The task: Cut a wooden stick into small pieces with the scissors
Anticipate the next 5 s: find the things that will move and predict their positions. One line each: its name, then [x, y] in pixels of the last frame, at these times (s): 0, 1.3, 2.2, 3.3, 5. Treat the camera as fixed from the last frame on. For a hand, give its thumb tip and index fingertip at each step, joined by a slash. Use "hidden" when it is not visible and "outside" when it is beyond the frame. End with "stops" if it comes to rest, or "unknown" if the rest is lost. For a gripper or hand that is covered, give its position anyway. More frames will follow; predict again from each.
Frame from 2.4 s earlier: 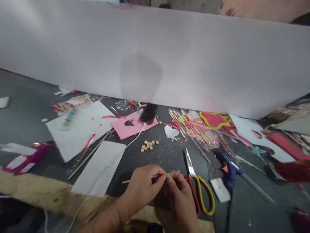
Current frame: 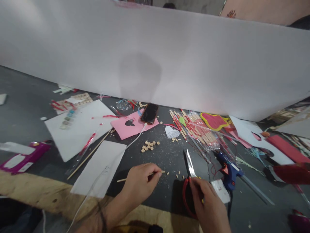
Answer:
scissors with red and yellow handles: [193, 177] [177, 189] stops
left hand: [159, 171]/[162, 175] [161, 167]/[162, 170] [164, 175]/[167, 176] [165, 173]/[166, 177] [162, 172]/[167, 176]
right hand: [191, 184]/[190, 180] [177, 216]/[177, 180] [175, 204]/[176, 178] [173, 203]/[175, 176] [172, 196]/[175, 187]

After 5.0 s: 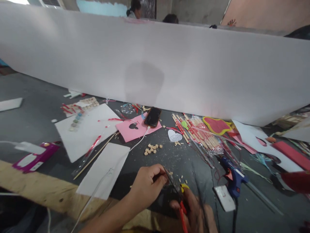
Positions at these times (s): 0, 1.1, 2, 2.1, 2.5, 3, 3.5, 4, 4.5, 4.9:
scissors with red and yellow handles: [179, 194] [181, 193] [183, 191] [183, 191] [183, 186] [183, 182] [179, 177] [181, 182] [179, 185] [179, 188]
thin wooden stick: [156, 177] [157, 176] [160, 178] [161, 177] [161, 175] [160, 173] [159, 170] [161, 173] [158, 174] [159, 176]
left hand: [165, 175]/[170, 180] [167, 176]/[169, 180] [168, 178]/[173, 180] [169, 178]/[173, 179] [169, 176]/[174, 176] [171, 172]/[174, 175] [167, 169]/[171, 171] [168, 172]/[173, 175] [167, 174]/[170, 178] [168, 174]/[172, 178]
right hand: [175, 201]/[177, 192] [176, 204]/[183, 191] [178, 196]/[183, 188] [178, 196]/[183, 188] [179, 191]/[182, 181] [178, 189]/[183, 176] [174, 188]/[180, 173] [177, 189]/[181, 178] [172, 195]/[179, 182] [174, 193]/[179, 188]

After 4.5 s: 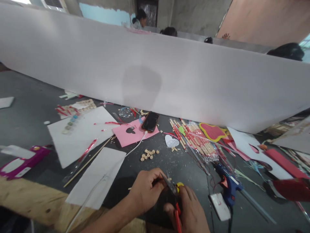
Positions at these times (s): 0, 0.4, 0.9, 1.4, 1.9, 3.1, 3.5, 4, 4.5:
right hand: [168, 204]/[175, 190] [169, 202]/[175, 196] [170, 204]/[176, 191] [170, 202]/[175, 199] [166, 209]/[175, 189] [168, 208]/[176, 192] [169, 206]/[175, 197] [169, 205]/[176, 203] [171, 202]/[179, 192]

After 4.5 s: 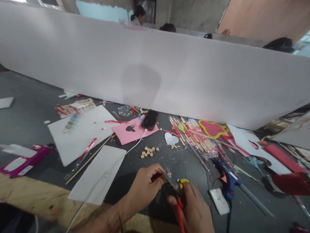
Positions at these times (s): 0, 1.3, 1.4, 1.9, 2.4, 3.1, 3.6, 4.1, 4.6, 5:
left hand: [165, 176]/[165, 180] [164, 176]/[168, 182] [165, 177]/[167, 184] [167, 180]/[168, 186] [163, 183]/[168, 188] [166, 180]/[168, 188] [167, 179]/[171, 179] [165, 179]/[168, 184] [168, 179]/[169, 184] [166, 177]/[169, 180]
right hand: [171, 197]/[179, 187] [171, 196]/[176, 196] [172, 197]/[176, 192] [170, 200]/[180, 186] [168, 206]/[182, 181] [172, 195]/[177, 187] [173, 193]/[177, 186] [168, 201]/[178, 186] [171, 196]/[176, 193] [171, 197]/[176, 192]

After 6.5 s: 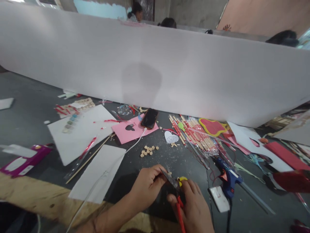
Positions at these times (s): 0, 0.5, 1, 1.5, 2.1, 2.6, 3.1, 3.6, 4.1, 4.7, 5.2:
left hand: [164, 175]/[169, 180] [168, 175]/[169, 183] [165, 176]/[169, 181] [167, 179]/[169, 183] [166, 179]/[167, 183] [167, 174]/[168, 176] [166, 180]/[167, 183] [164, 176]/[168, 181] [166, 179]/[168, 184] [160, 177]/[164, 182] [167, 186]/[167, 184]
right hand: [171, 194]/[177, 184] [171, 196]/[176, 194] [170, 200]/[177, 186] [172, 198]/[176, 190] [171, 196]/[176, 192] [172, 192]/[177, 186] [171, 197]/[177, 190] [170, 196]/[176, 195] [171, 198]/[175, 189] stops

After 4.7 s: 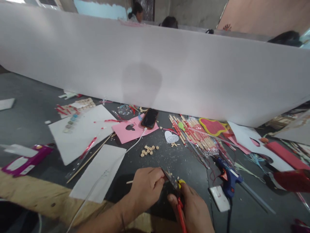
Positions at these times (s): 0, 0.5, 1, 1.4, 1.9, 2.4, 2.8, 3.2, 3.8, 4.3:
left hand: [160, 176]/[165, 182] [168, 185]/[167, 183] [163, 175]/[168, 178] [165, 185]/[168, 186] [161, 174]/[165, 181] [166, 175]/[167, 179] [164, 175]/[167, 179] [166, 180]/[167, 181] stops
right hand: [172, 194]/[176, 191] [172, 195]/[177, 191] [172, 191]/[177, 189] [173, 193]/[177, 188] [170, 192]/[174, 192] [172, 190]/[177, 191] [167, 198]/[177, 185] [170, 194]/[178, 193] [171, 195]/[178, 191] [168, 203]/[178, 185]

